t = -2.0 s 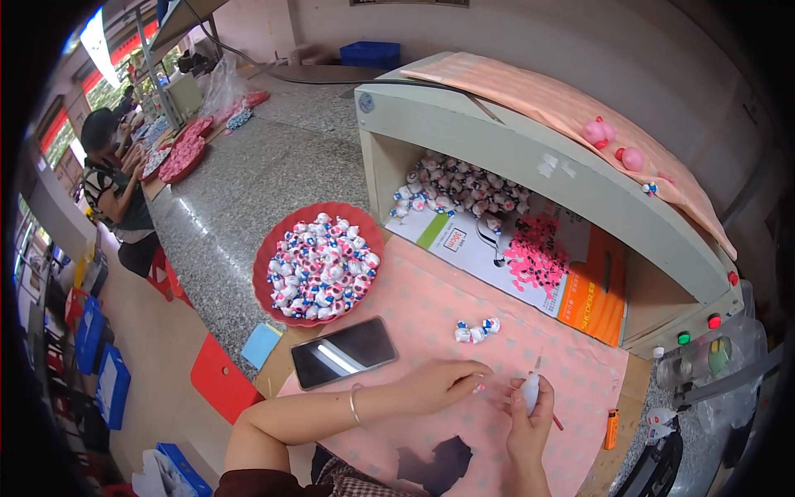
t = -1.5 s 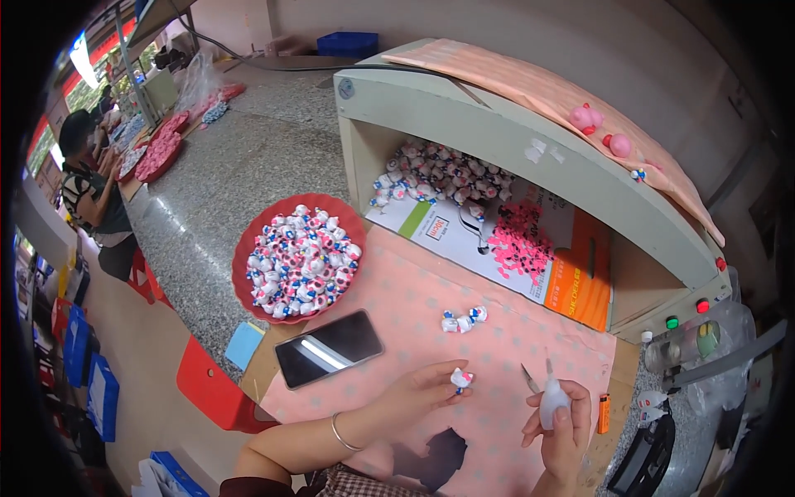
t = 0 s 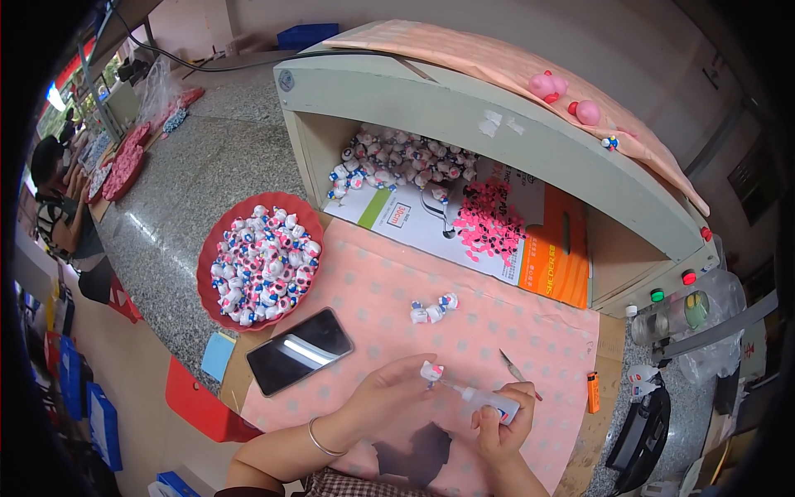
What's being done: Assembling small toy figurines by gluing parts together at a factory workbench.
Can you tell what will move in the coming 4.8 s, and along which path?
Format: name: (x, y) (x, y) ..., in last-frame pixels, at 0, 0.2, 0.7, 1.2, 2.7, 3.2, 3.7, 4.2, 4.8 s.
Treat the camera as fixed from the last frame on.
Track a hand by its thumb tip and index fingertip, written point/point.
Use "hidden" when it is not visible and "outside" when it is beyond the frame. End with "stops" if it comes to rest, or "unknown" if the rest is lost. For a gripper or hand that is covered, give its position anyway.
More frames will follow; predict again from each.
small white glue bottle: (492, 405) (487, 408) (482, 410) (483, 407) (467, 413) (473, 412) (546, 353) (501, 276) (525, 311)
white cat figurine: (431, 373) (428, 376) (420, 372) (422, 370) (410, 377) (409, 377) (419, 374) (413, 366) (410, 371)
left hand: (422, 386)/(432, 359) (419, 390)/(429, 364) (413, 387)/(422, 360) (414, 385)/(423, 358) (406, 395)/(414, 366) (409, 395)/(415, 364) (414, 391)/(421, 361) (407, 382)/(415, 352) (402, 388)/(411, 358)
right hand: (485, 407)/(499, 397) (479, 411)/(495, 401) (477, 411)/(490, 404) (476, 409)/(489, 401) (458, 415)/(474, 407) (467, 414)/(482, 406) (521, 348)/(526, 342) (501, 285)/(507, 266) (505, 310)/(508, 303)

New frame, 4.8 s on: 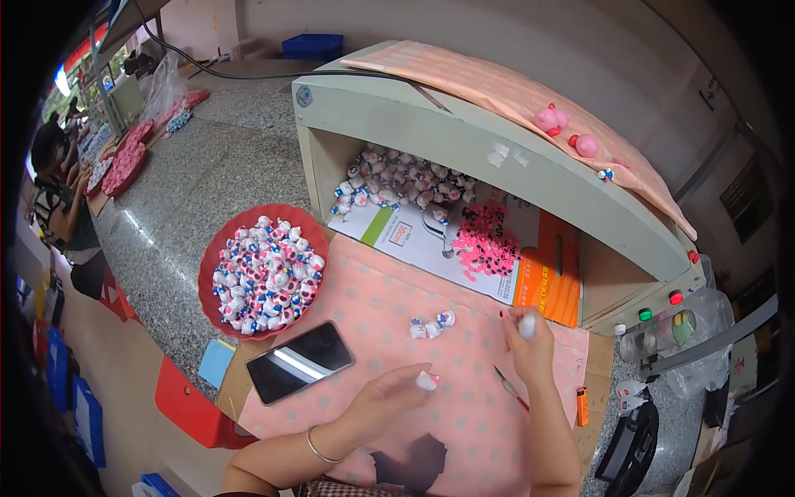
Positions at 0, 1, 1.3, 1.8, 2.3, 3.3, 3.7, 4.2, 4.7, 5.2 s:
small white glue bottle: (528, 326) (483, 399) (481, 408) (488, 402) (490, 404) (481, 393) (470, 409) (485, 421) (497, 408) (498, 402)
white cat figurine: (426, 380) (450, 394) (448, 397) (456, 389) (461, 395) hidden hidden hidden hidden hidden
white cat figurine: (417, 329) (417, 329) (417, 329) (417, 329) (417, 329) (417, 329) (407, 346) (433, 398) (429, 381) (430, 383)
left hand: (420, 395)/(427, 368) (440, 407)/(454, 386) (442, 408)/(451, 389) (449, 397)/(460, 380) (453, 399)/(464, 385) (405, 362)/(408, 333) (393, 380)/(399, 365) (400, 429)/(416, 413) (426, 396)/(437, 373) (434, 387)/(445, 365)
right hand: (510, 325)/(513, 318) (455, 402)/(466, 398) (451, 407)/(463, 400) (461, 399)/(466, 387) (463, 404)/(470, 396) (469, 401)/(480, 383) (456, 416)/(467, 395) (487, 432)/(494, 415) (504, 413)/(506, 399) (496, 407)/(504, 398)

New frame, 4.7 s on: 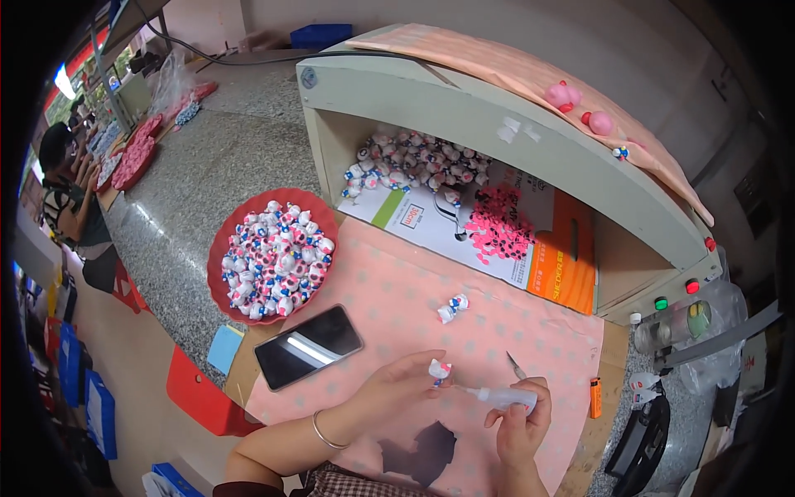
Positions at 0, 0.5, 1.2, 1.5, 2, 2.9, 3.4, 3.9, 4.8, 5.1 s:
small white glue bottle: (507, 399) (508, 393) (509, 397) (503, 403) (503, 402) (497, 401) (494, 400) (493, 402) (505, 397) (532, 375)
right hand: (514, 405)/(517, 390) (506, 399)/(515, 389) (507, 404)/(519, 392) (502, 408)/(515, 397) (500, 406)/(513, 397) (495, 408)/(507, 397) (491, 406)/(505, 394) (490, 407)/(504, 397) (507, 400)/(516, 392) (529, 385)/(535, 372)

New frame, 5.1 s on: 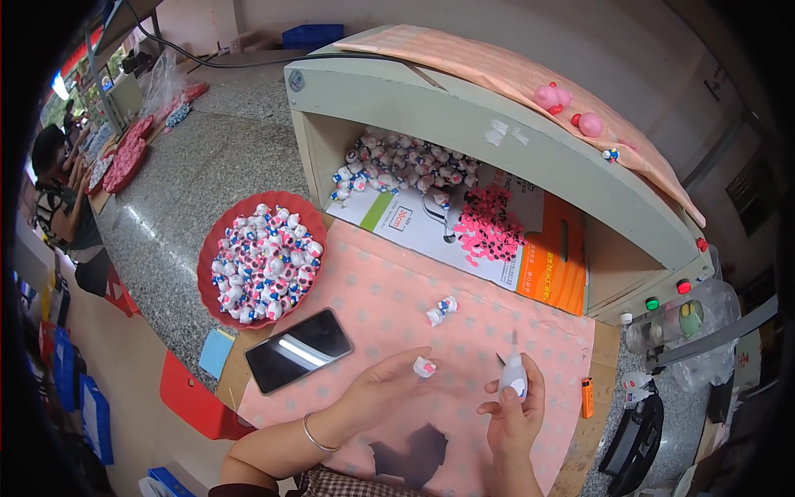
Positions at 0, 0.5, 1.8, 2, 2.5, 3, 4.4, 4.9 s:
small white glue bottle: (513, 378) (498, 286) (466, 391) (465, 389) (468, 392) (479, 384) (501, 376) (522, 413)
white cat figurine: (424, 368) (414, 368) (427, 380) (430, 376) (435, 379) (438, 371) hidden hidden
white cat figurine: (435, 316) (435, 316) (435, 316) (435, 316) (435, 316) (435, 316) (422, 411) (418, 379)
left hand: (416, 379)/(427, 351) (403, 380)/(416, 352) (416, 392)/(427, 368) (420, 384)/(430, 365) (424, 385)/(437, 371) (427, 375)/(443, 360) (448, 399)/(460, 397) (414, 388)/(429, 370)
right hand: (511, 388)/(517, 374) (489, 287)/(492, 280) (436, 389)/(444, 384) (436, 385)/(443, 376) (439, 392)/(445, 383) (452, 384)/(459, 374) (490, 385)/(501, 357) (525, 416)/(527, 398)

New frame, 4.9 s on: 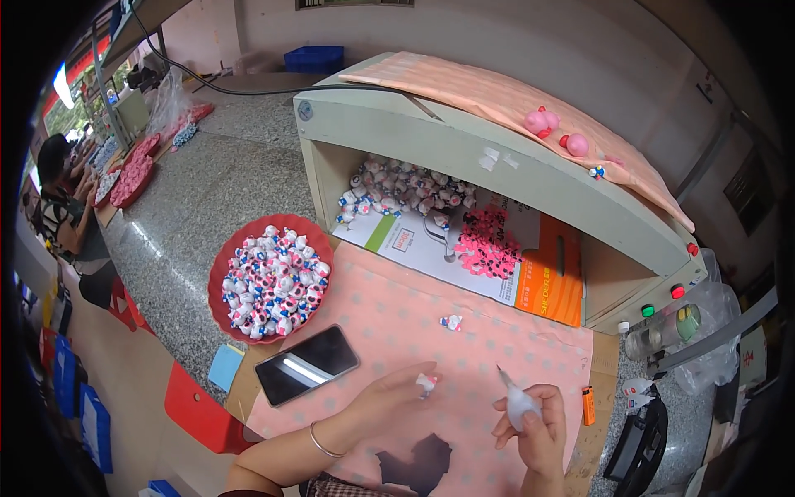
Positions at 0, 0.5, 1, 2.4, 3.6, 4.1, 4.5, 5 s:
small white glue bottle: (522, 408) (500, 393) (490, 386) (489, 393) (474, 400) (479, 399) (525, 367) (506, 265)
white cat figurine: (426, 384) (437, 375) (435, 370) (432, 369) (428, 378) (426, 376) (430, 376) (431, 380)
left hand: (422, 387)/(435, 371) (432, 378)/(442, 358) (430, 370)/(439, 350) (426, 373)/(434, 352) (423, 388)/(429, 360) (419, 389)/(425, 361) (427, 386)/(433, 360) unknown
right hand: (523, 409)/(526, 394) (499, 397)/(506, 387) (486, 391)/(496, 382) (483, 399)/(494, 388) (470, 403)/(483, 396) (475, 402)/(488, 395) (517, 365)/(525, 354) (504, 269)/(512, 261)

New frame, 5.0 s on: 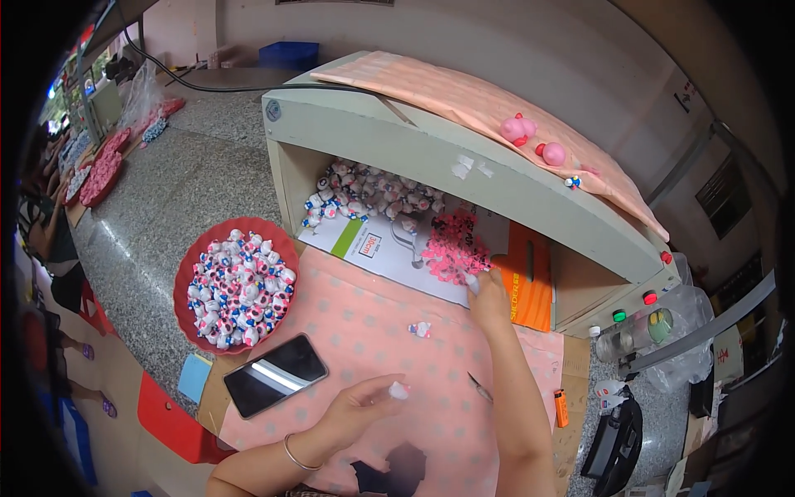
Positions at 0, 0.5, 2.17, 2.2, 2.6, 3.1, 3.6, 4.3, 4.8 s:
small white glue bottle: (473, 283) (507, 379) (450, 410) (449, 409) (451, 405) (452, 398) (475, 400) (499, 358) (498, 382)
white cat figurine: (400, 398) (401, 402) (420, 400) (420, 399) (423, 396) hidden hidden hidden hidden
white cat figurine: (421, 329) (421, 329) (421, 329) (421, 329) (421, 329) (421, 329) (430, 327) (388, 307) (388, 307)
right hand: (471, 288)/(479, 280) (481, 381)/(481, 374) (424, 409)/(430, 402) (424, 408)/(430, 402) (428, 405)/(432, 398) (438, 405)/(445, 385) (462, 406)/(467, 383) (489, 367)/(492, 345) (485, 392)/(487, 372)

